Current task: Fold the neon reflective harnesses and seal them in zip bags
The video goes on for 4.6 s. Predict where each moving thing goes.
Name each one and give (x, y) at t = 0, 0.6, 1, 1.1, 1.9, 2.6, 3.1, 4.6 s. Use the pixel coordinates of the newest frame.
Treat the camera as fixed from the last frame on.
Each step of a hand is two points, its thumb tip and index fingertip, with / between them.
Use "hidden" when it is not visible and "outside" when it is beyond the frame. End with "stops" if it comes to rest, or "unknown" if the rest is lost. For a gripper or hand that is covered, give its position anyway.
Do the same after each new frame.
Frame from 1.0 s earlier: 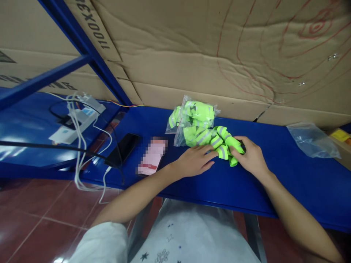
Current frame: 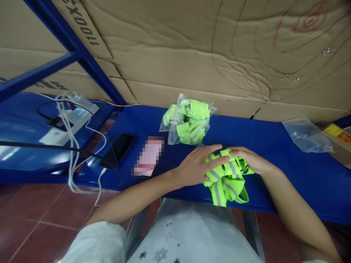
neon reflective harness with black buckle: (228, 175) (215, 180) (218, 179) (218, 181) (215, 190) (221, 194) (217, 193) (209, 197)
left hand: (211, 170)/(223, 158) (210, 144)/(209, 144) (216, 162)/(213, 137) (214, 163)/(214, 138) (213, 152)/(208, 148) (210, 160)/(212, 150) (208, 161)/(206, 154) unknown
right hand: (227, 150)/(223, 151) (214, 164)/(210, 146) (228, 152)/(221, 145) (227, 153)/(220, 148) (220, 166)/(216, 143) (224, 155)/(215, 147) (225, 152)/(219, 147) (265, 139)/(264, 134)

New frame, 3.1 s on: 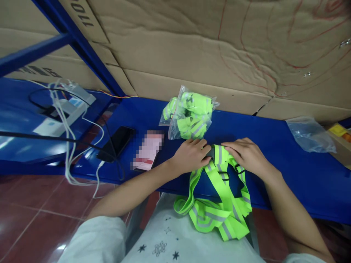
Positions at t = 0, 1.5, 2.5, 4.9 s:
neon reflective harness with black buckle: (217, 190) (207, 194) (209, 182) (224, 140)
right hand: (226, 149)/(220, 144) (268, 138)/(267, 132) (278, 148)/(285, 147) unknown

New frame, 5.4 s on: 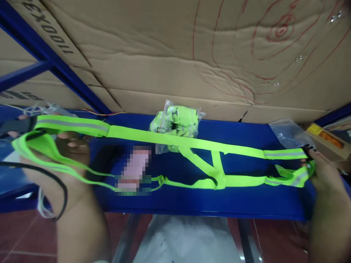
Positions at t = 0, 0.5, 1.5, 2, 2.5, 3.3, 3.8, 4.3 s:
neon reflective harness with black buckle: (208, 164) (206, 163) (215, 163) (219, 161) (219, 159) (219, 171) (217, 173) hidden
right hand: (307, 151)/(311, 153) (304, 152)/(312, 147) (270, 80)/(265, 95) (309, 75)/(301, 96) (338, 88)/(331, 90) (313, 152)/(319, 150) (250, 167)/(246, 152) (223, 180)/(217, 165)

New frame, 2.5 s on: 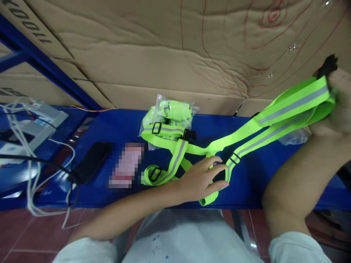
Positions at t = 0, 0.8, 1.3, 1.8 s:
neon reflective harness with black buckle: (211, 153) (213, 166) (211, 167) hidden
left hand: (228, 185)/(228, 168) (152, 142)/(149, 128) (152, 136)/(149, 128) unknown
right hand: (327, 78)/(321, 80) (304, 144)/(310, 142) (242, 161)/(238, 146) (216, 174)/(211, 160)

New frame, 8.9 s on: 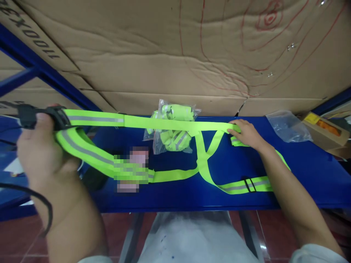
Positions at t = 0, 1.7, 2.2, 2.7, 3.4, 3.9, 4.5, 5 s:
neon reflective harness with black buckle: (204, 150) (204, 153) (209, 160) (222, 178) (212, 171) (211, 173) (210, 175) (212, 175)
right hand: (228, 130)/(228, 126) (259, 139)/(268, 137) unknown

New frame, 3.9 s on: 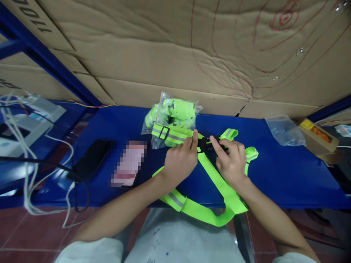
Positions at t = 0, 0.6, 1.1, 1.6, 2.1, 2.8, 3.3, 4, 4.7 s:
neon reflective harness with black buckle: (211, 172) (210, 174) (211, 175) (213, 176) (214, 177) (220, 180) (218, 180) (209, 177) (229, 167)
left hand: (190, 149)/(196, 131) (195, 154)/(199, 145) (198, 154)/(199, 142) (201, 159)/(198, 149) (201, 161)/(203, 148) (222, 189)/(212, 139) (204, 177)/(220, 152) (203, 163)/(208, 155) (211, 156)/(218, 146)
right hand: (224, 149)/(213, 136) (211, 153)/(201, 142) (208, 155)/(202, 145) (206, 156)/(201, 142) (208, 170)/(210, 138) (222, 160)/(221, 145) (223, 154)/(219, 150) (214, 164)/(212, 162) (263, 139)/(247, 142)

